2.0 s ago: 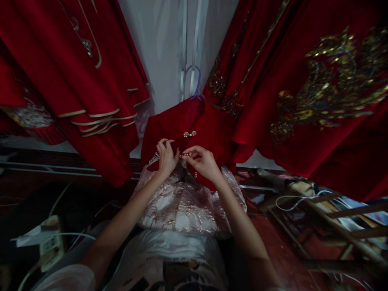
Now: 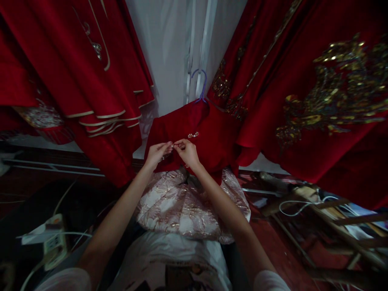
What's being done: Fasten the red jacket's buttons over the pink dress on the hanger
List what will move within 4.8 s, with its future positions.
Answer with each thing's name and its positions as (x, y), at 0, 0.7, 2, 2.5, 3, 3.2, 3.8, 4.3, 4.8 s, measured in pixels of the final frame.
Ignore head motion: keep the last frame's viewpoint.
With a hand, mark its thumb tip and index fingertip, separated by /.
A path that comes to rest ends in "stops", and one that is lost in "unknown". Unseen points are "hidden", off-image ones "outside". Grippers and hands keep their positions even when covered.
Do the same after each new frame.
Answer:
left hand: (172, 143)/(172, 145) (173, 145)/(172, 145) (178, 174)/(178, 169) (179, 171)/(181, 170) (182, 170)/(180, 169) (179, 169)/(180, 167) (179, 166)/(179, 167) (180, 170)/(179, 168) (177, 167)/(174, 162)
right hand: (175, 145)/(175, 145) (176, 146)/(176, 145) (184, 176)/(185, 167) (188, 171)/(192, 167) (183, 166)/(184, 163) (185, 165)/(185, 163) (184, 167)/(183, 165) (184, 166)/(183, 165) (191, 161)/(190, 159)

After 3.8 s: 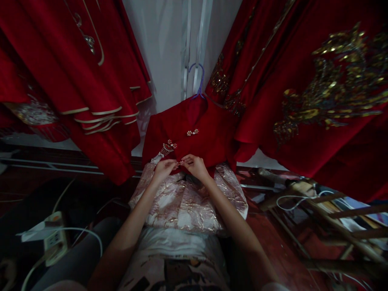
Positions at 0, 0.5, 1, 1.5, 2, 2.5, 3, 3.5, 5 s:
red jacket with flower buttons: (193, 137) (192, 137) (193, 137) (193, 137) (193, 138) (193, 138) (193, 138) (193, 137) (196, 117)
left hand: (178, 162)/(177, 163) (178, 166)/(178, 164) (175, 163)/(173, 158) (182, 167)/(178, 165) (182, 167)/(177, 167) (175, 147)/(176, 148) (174, 146)/(177, 144) (185, 141)/(187, 142) (179, 122)/(175, 124)
right hand: (182, 163)/(182, 161) (182, 163)/(181, 162) (189, 157)/(188, 156) (185, 162)/(184, 159) (184, 166)/(183, 163) (190, 172)/(189, 170) (190, 171)/(188, 169) (190, 175)/(188, 173) (208, 122)/(222, 120)

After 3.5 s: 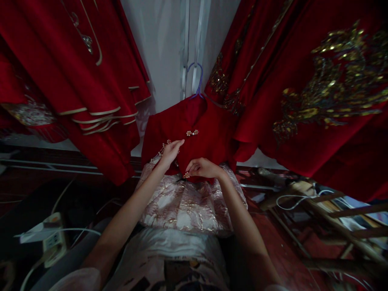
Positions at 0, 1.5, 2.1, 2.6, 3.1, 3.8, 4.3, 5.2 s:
red jacket with flower buttons: (192, 137) (194, 117) (194, 120) (193, 129) stops
pink brocade dress: (187, 204) (187, 204) (187, 204) (189, 188) (188, 189) (191, 191) (191, 192) (188, 192)
left hand: (184, 141)/(186, 142) (177, 122)/(173, 125) (162, 118)/(156, 118) (165, 114)/(165, 119) (149, 131)/(148, 138) (193, 147)/(194, 148) (191, 152)/(191, 152) (178, 134)/(180, 135)
right hand: (189, 175)/(187, 173) (207, 122)/(221, 120) (231, 106)/(231, 118) (237, 119)/(235, 118) (246, 131)/(243, 132) (242, 138)/(239, 139) (254, 135)/(250, 135) (224, 115)/(222, 116)

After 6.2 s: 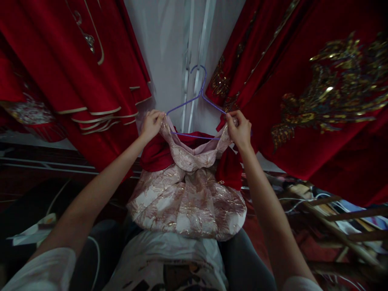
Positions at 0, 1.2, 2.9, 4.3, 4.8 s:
red jacket with flower buttons: (158, 154) (154, 149) (175, 136) (179, 137) (179, 140)
left hand: (163, 113)/(164, 118) (149, 106)/(148, 116) (188, 122)/(185, 122) (189, 125)/(186, 125) (190, 126)/(186, 125)
right hand: (229, 114)/(227, 117) (228, 115)/(226, 117) (222, 111)/(225, 105) unknown

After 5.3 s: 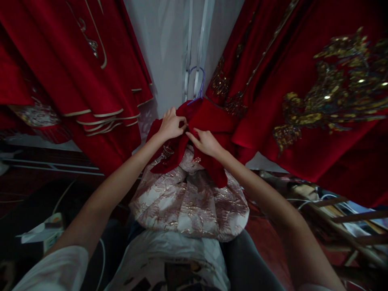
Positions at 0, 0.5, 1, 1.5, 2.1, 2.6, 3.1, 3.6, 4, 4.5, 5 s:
red jacket with flower buttons: (194, 125) (195, 124) (196, 122) (196, 129) (196, 130) (196, 130) (196, 131) (196, 131) (196, 133) (196, 138) (197, 140)
left hand: (188, 126)/(186, 125) (190, 126)/(187, 126) (200, 129)/(200, 132) (196, 139)/(196, 134) (198, 140)/(197, 136) (199, 141)/(198, 137) (198, 142)/(199, 139) (198, 143)/(200, 139) (199, 146)/(196, 139) (207, 152)/(207, 149) (198, 148)/(196, 150)
right hand: (189, 133)/(193, 137) (212, 128)/(213, 121) (202, 140)/(203, 136) (199, 140)/(201, 134) (200, 137)/(199, 133) (200, 138)/(200, 134) (199, 139)/(200, 136) (197, 140)/(202, 134) (199, 155)/(204, 144) (212, 147)/(211, 144) (208, 149)/(209, 146)

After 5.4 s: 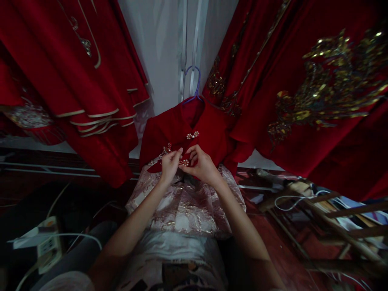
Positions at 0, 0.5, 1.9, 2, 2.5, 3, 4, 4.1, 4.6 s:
left hand: (183, 149)/(180, 160) (184, 154)/(184, 140) (170, 144)/(168, 144) (170, 147)/(168, 147) (167, 145)/(165, 145) (170, 147)/(170, 144) stops
right hand: (182, 167)/(187, 155) (188, 161)/(189, 157) (186, 158)/(186, 154) (186, 158)/(186, 154) (183, 153)/(182, 150) (173, 147)/(171, 145) (174, 147)/(174, 146) (175, 147)/(174, 147) (176, 155)/(176, 147)

